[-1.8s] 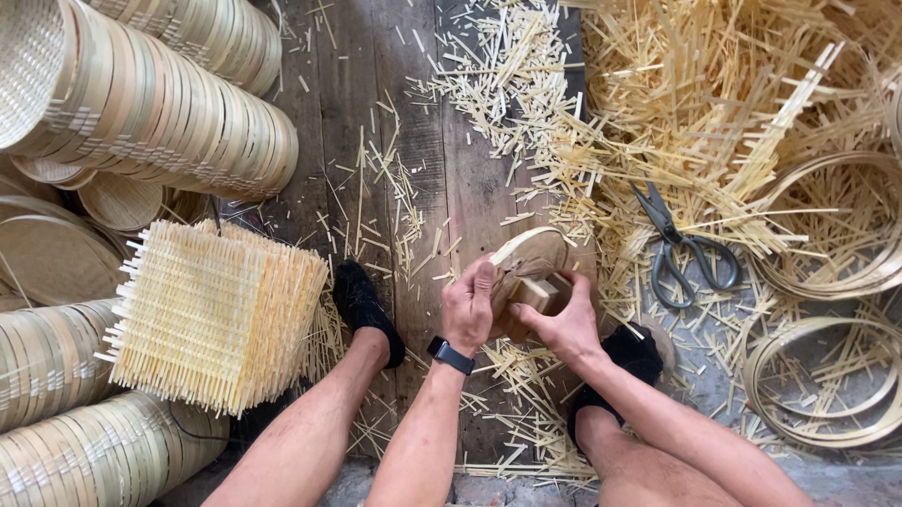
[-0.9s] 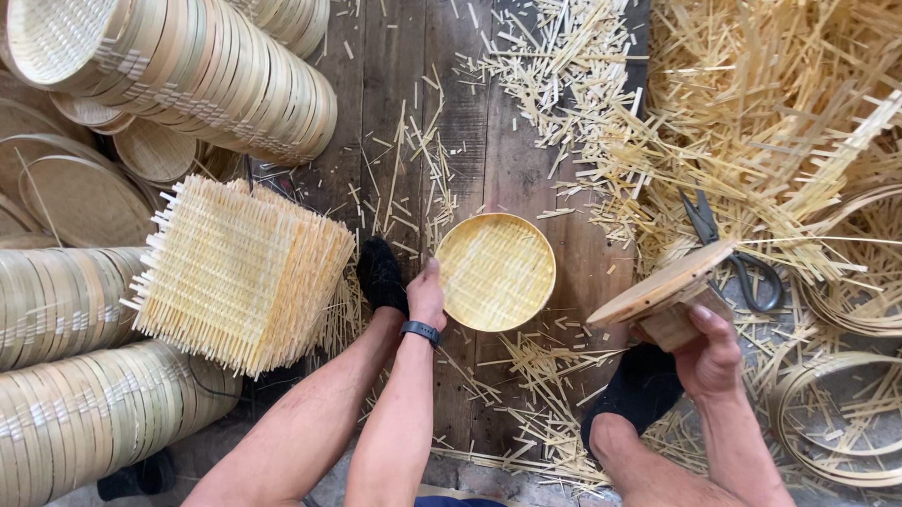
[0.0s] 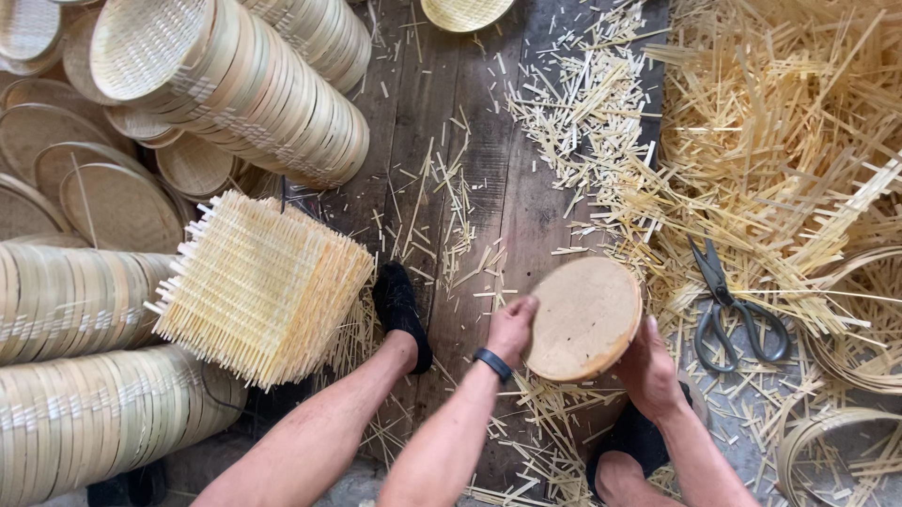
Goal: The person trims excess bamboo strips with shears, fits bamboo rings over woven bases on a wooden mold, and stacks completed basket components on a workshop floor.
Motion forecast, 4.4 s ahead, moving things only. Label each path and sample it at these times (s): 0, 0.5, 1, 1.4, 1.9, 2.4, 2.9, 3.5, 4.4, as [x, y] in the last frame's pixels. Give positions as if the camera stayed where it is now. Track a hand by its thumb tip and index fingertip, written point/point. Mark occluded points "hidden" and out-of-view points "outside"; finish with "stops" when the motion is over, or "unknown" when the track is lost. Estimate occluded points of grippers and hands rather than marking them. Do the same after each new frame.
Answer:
round wooden mold with block handle: [582, 318] [559, 317] [557, 305] hidden hidden hidden hidden hidden hidden
woven bamboo mat with protruding strips: [242, 286] [239, 279] [232, 213] [568, 308] [566, 300] [567, 294] [574, 292] [578, 290] [595, 286]
thin bamboo ring: [847, 463] [847, 463] [847, 463] [847, 463] [847, 463] [847, 463] [847, 463] [847, 463] outside
left hand: [537, 302]/[540, 298] [305, 317]/[261, 280] [226, 244]/[223, 251] [557, 379]/[568, 364] [505, 302]/[498, 293] [503, 294]/[497, 285] [557, 362]/[558, 367] [554, 350]/[556, 351] [617, 404]/[610, 397]
right hand: [649, 324]/[614, 309] [597, 337]/[600, 325] [632, 336]/[629, 327] [636, 327]/[628, 323] [624, 330]/[628, 323] [621, 326]/[627, 323] [622, 325]/[629, 326] [898, 412]/outside outside

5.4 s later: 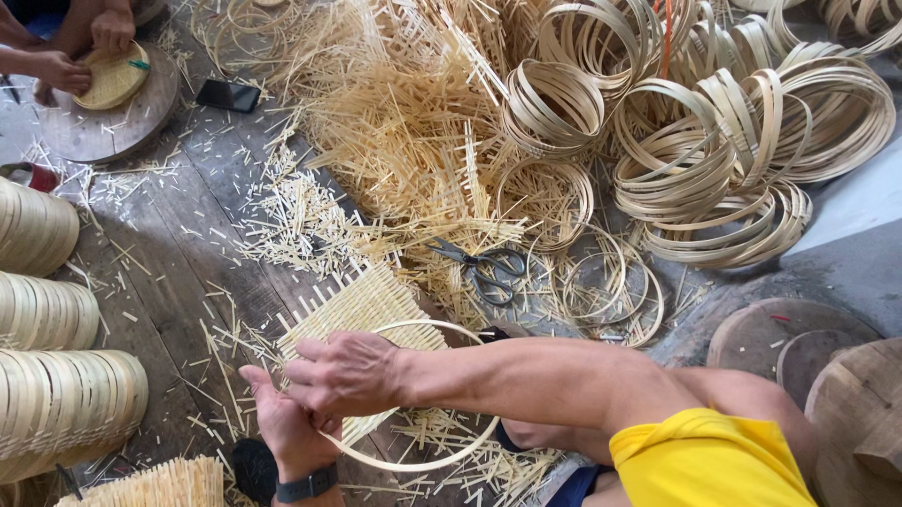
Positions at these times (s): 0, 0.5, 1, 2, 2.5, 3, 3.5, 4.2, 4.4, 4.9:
woven bamboo mat with protruding strips: [364, 331] [364, 331] [364, 331] [364, 331] [364, 331] [364, 331] [364, 331] [371, 341] [366, 350] [370, 353]
thin bamboo ring: [409, 396] [357, 367] [388, 374] [388, 355] [388, 353] [393, 350] [396, 360] [409, 355] [403, 363] [402, 367]
left hand: [247, 368]/[303, 396] [241, 398]/[262, 396] [275, 374]/[289, 386] [319, 389]/[310, 386] [324, 385]/[314, 383] [325, 385]/[317, 387] [326, 390]/[322, 390] [346, 315]/[346, 312] [347, 316]/[348, 317] [350, 306]/[353, 323]
right hand: [304, 393]/[318, 379] [372, 290]/[362, 308] [379, 304]/[382, 330] [410, 321]/[411, 314] [411, 324]/[413, 317] [416, 322]/[420, 314] [408, 329]/[412, 317] [381, 416]/[354, 374] [347, 321]/[341, 299] [353, 301]/[364, 299]

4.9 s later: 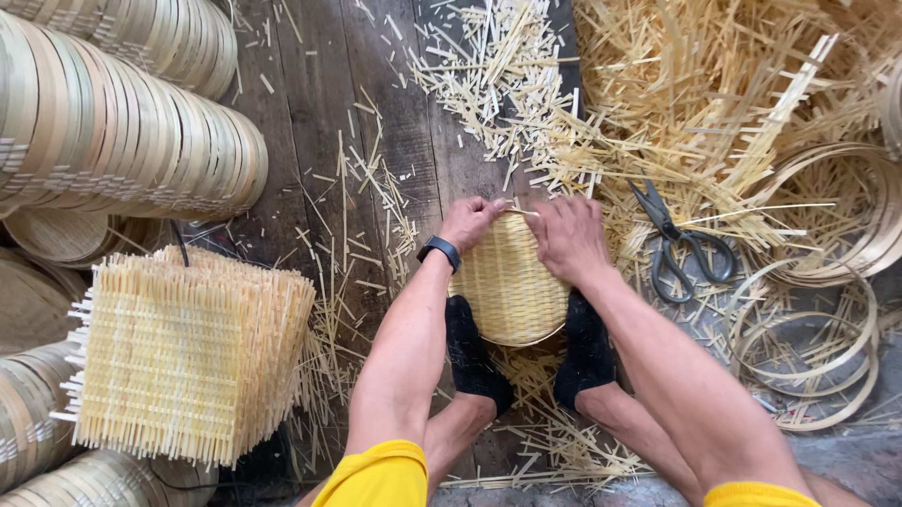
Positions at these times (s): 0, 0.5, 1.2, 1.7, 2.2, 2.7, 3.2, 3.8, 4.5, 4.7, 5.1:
round wooden mold with block handle: hidden hidden hidden hidden [511, 254] [505, 298] [497, 297] [504, 297] [504, 294] [517, 298] [526, 295]
woven bamboo mat with protruding strips: [510, 276] [510, 280] [509, 281] [503, 275] [508, 262] [502, 298] [494, 297] [501, 295] [502, 291] [516, 296] [523, 296]
thin bamboo ring: [510, 277] [510, 280] [509, 281] [503, 276] [512, 262] [504, 301] [496, 300] [501, 300] [502, 294] [517, 298] [524, 298]
large dark metal shears: [678, 242] [678, 242] [678, 242] [678, 242] [678, 242] [647, 276] [635, 322] [623, 305] [604, 294] [590, 280] [592, 270]
left hand: [504, 200]/[494, 216] [503, 203]/[492, 218] [505, 197]/[487, 217] [468, 203]/[461, 228] [510, 311]/[499, 300] [545, 330]/[504, 253] [528, 328]/[516, 255] [542, 323]/[511, 256] [535, 308]/[469, 257] [540, 318]/[479, 260] [538, 328]/[505, 253]
right hand: [527, 213]/[534, 211] [534, 209]/[546, 242] [542, 206]/[544, 241] [535, 211]/[542, 226] [743, 291]/[759, 286] [648, 313]/[670, 286] [615, 335]/[625, 344] [601, 321]/[606, 331] [596, 315]/[631, 295] [596, 294]/[626, 286] [607, 271]/[630, 274]

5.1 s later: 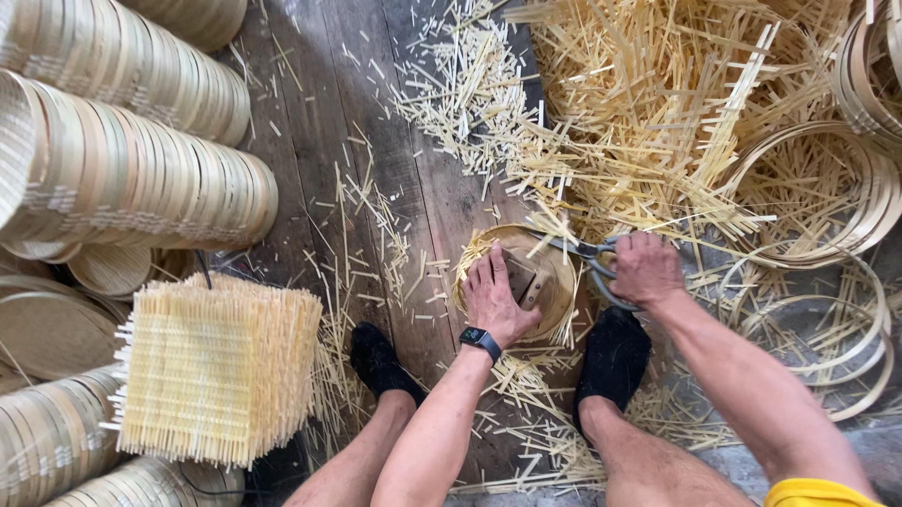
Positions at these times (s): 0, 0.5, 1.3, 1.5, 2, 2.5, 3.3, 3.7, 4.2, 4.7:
left hand: [535, 312]/[493, 242] [537, 314]/[507, 242] [532, 322]/[499, 249] [525, 326]/[503, 250] [541, 290]/[474, 258] [539, 313]/[531, 271] [532, 298]/[482, 248] [524, 316]/[510, 252] [517, 316]/[533, 269] [509, 321]/[533, 293]

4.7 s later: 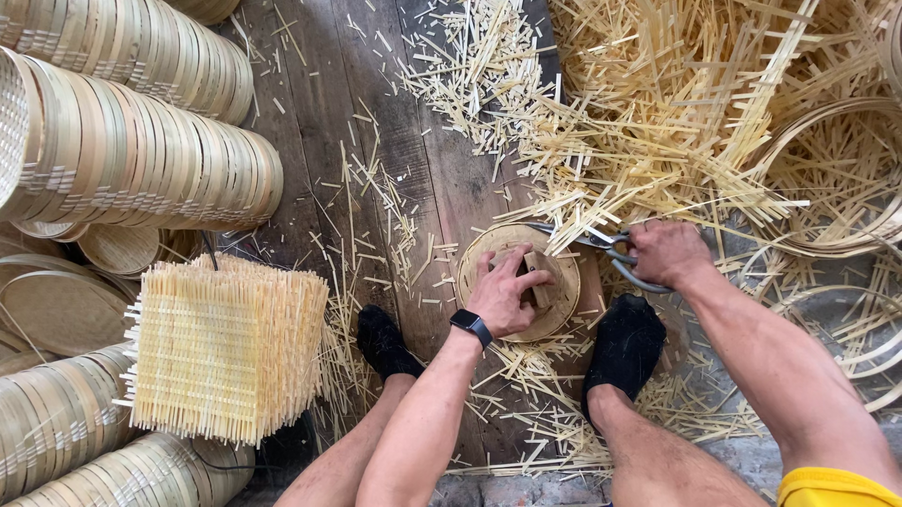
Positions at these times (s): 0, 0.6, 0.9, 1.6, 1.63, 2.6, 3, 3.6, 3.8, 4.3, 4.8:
round wooden mold with block handle: [521, 282] [526, 287] [545, 289] [545, 289] [545, 289] [526, 262] [518, 264] [543, 273] [540, 266] [536, 265] [622, 264]
woven bamboo mat with protruding strips: [520, 283] [526, 290] [531, 289] [552, 294] [550, 293] [534, 265] [524, 262] [540, 240] [536, 237] [521, 235] [492, 298]
thin bamboo ring: [520, 283] [526, 290] [531, 289] [552, 294] [550, 293] [534, 265] [524, 262] [540, 240] [536, 237] [521, 235] [492, 298]
large dark metal shears: [606, 244] [624, 224] [682, 197] stops
left hand: [523, 308]/[548, 279] [535, 312]/[559, 295] [504, 243]/[488, 231] [544, 232]/[536, 227] [536, 230]/[527, 226] [491, 303]/[501, 301] [500, 306]/[504, 308] [508, 255]/[508, 232] [500, 240]/[505, 225] [487, 229]/[495, 219] [436, 314]/[435, 305]
right hand: [632, 256]/[646, 251] [639, 238]/[662, 245] [663, 244]/[710, 213] [595, 264]/[606, 264] [595, 265]/[607, 264] [580, 293]/[576, 300] [564, 292]/[563, 302] [530, 283]/[556, 254] [526, 276]/[561, 253] [527, 283]/[559, 251] [646, 290]/[628, 254]

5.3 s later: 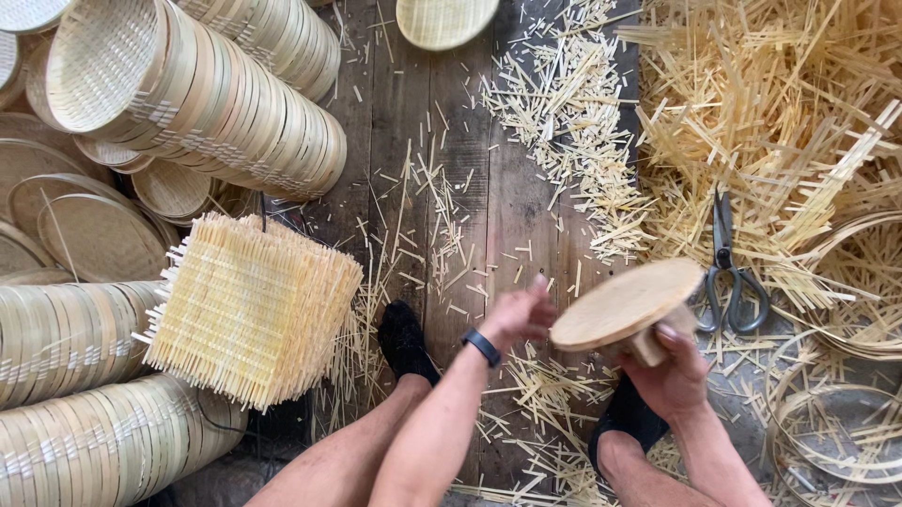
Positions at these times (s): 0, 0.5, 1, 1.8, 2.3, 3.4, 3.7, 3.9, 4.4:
round wooden mold with block handle: [629, 306] [548, 287] [550, 281] hidden hidden hidden hidden hidden hidden
woven bamboo mat with protruding strips: [447, 13] outside stops
thin bamboo ring: [447, 13] outside stops
square woven bamboo mat: [225, 310] [225, 310] [221, 304] [544, 295] [554, 288] [570, 293] stops
thin bamboo ring: [840, 408] [840, 408] [840, 408] [840, 408] [840, 408] outside outside [790, 425] [648, 428]
left hand: [540, 279]/[548, 297] [430, 270]/[420, 231] [281, 341]/[241, 298] [531, 357]/[550, 337] [493, 290]/[483, 277] [465, 255]/[427, 239] [516, 233]/[503, 219] [632, 233]/[667, 245] [521, 262]/[535, 328]
right hand: [666, 331]/[628, 293] [601, 317]/[598, 308] [602, 336]/[599, 326] [629, 319]/[628, 289] [609, 300]/[619, 291] outside outside [765, 305]/[781, 290] [570, 319]/[591, 321]

